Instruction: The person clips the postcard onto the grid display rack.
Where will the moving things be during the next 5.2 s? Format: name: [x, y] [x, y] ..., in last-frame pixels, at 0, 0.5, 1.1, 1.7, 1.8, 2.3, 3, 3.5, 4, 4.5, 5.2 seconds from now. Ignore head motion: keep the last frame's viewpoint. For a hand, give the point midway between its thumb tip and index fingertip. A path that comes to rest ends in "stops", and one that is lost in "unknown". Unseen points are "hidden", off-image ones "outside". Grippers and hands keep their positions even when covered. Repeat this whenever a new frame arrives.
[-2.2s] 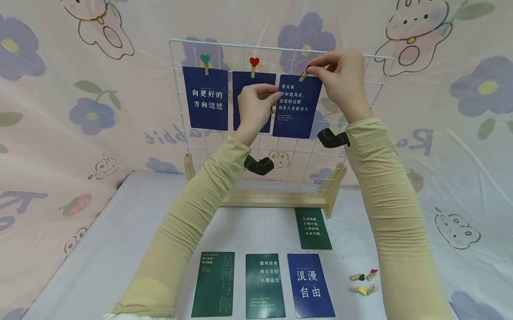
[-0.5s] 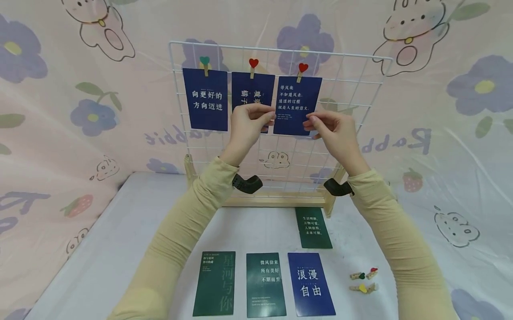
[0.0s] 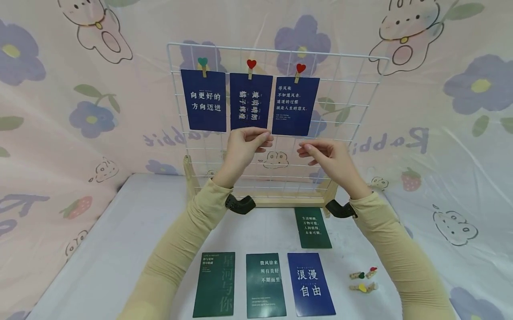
left hand: [271, 133] [273, 174] [274, 201] [281, 212] [282, 212] [290, 211] [297, 211] [300, 216] [305, 216] stops
right hand: [305, 147] [320, 176] [336, 203] [352, 221] [355, 225] [360, 232] [362, 235] [370, 236] [375, 241] [383, 247] [385, 260]

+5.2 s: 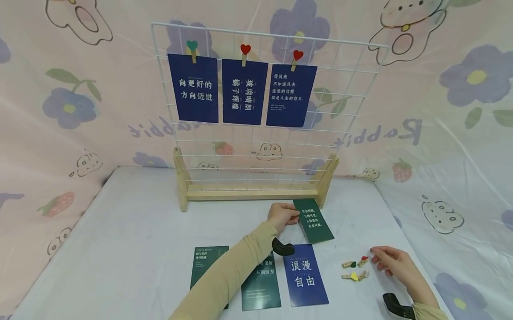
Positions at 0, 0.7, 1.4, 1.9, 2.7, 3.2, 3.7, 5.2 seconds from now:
green postcard with four lines of white text: [313, 220] [305, 219] [299, 211] [293, 208] [285, 203] [281, 202] [284, 193] [312, 150]
wooden clip with red heart: [363, 260] [362, 261] [362, 260] [362, 253] [346, 235] [338, 223] [337, 209] [338, 148]
left hand: [301, 212] [294, 209] [286, 202] [279, 199] [270, 194] [266, 192] [272, 182] [299, 135]
right hand: [377, 252] [368, 257] [367, 257] [368, 252] [352, 235] [343, 222] [341, 207] [343, 143]

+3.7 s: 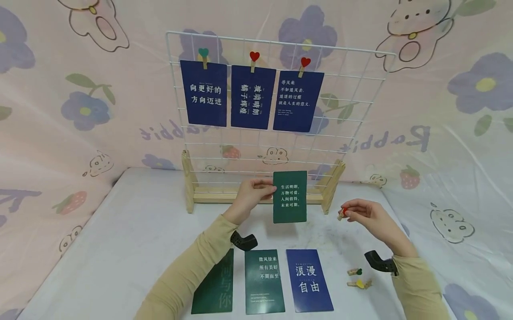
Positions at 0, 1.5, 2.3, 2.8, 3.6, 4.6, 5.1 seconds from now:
green postcard with four lines of white text: [290, 196] [317, 154] [328, 122] [332, 116] [340, 107] stops
wooden clip with red heart: [342, 213] [344, 152] [356, 102] [361, 87] [364, 75] [356, 74] [358, 72]
left hand: [278, 186] [306, 139] [317, 108] [322, 101] [329, 93] stops
right hand: [347, 212] [349, 148] [365, 97] [371, 81] [373, 67] [366, 64] [368, 62]

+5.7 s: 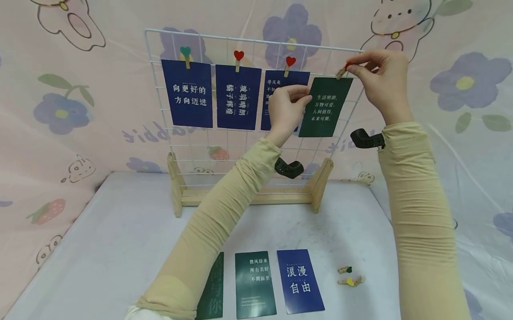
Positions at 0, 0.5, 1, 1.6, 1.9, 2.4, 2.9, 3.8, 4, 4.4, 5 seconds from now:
left hand: [315, 90] [315, 88] [317, 88] [313, 92] [312, 96] [289, 110] [264, 150] [209, 203] [203, 219] [192, 233] [188, 251]
right hand: [352, 60] [353, 60] [348, 61] [356, 59] [361, 70] [352, 101] [343, 138] [342, 192] [344, 205] [349, 231] [358, 249]

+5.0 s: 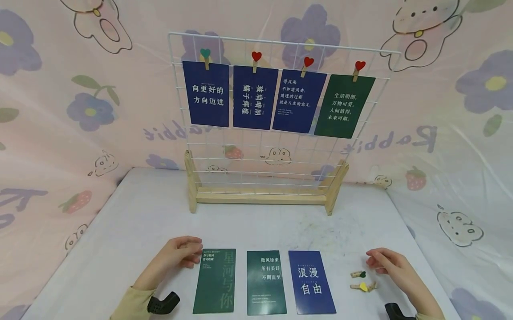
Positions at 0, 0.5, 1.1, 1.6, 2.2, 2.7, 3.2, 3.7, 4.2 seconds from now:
left hand: [202, 245] [205, 253] [206, 255] [206, 256] [207, 256] [206, 259] [205, 259] [203, 256] [202, 249]
right hand: [372, 254] [374, 261] [372, 262] [373, 263] [376, 264] [378, 265] [377, 265] [375, 264] [369, 269]

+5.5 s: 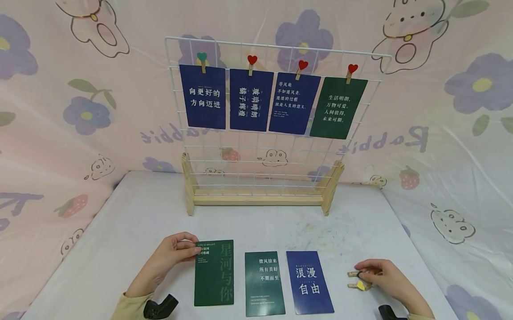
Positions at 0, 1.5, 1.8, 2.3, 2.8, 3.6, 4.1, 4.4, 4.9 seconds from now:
green postcard with large faded characters: [214, 272] [216, 270] [217, 268] [219, 264] [217, 257] [220, 240] [225, 235] [225, 232] [226, 227]
wooden clip with dark green heart: [356, 274] [351, 251] [344, 244] [339, 237] [329, 226] [302, 221] [289, 216] [284, 211] [281, 199]
left hand: [200, 249] [200, 246] [201, 244] [201, 241] [201, 234] [204, 221] [208, 215] [209, 213] [209, 209]
right hand: [361, 274] [358, 250] [352, 245] [344, 234] [331, 223] [304, 218] [291, 213] [288, 208] [284, 197]

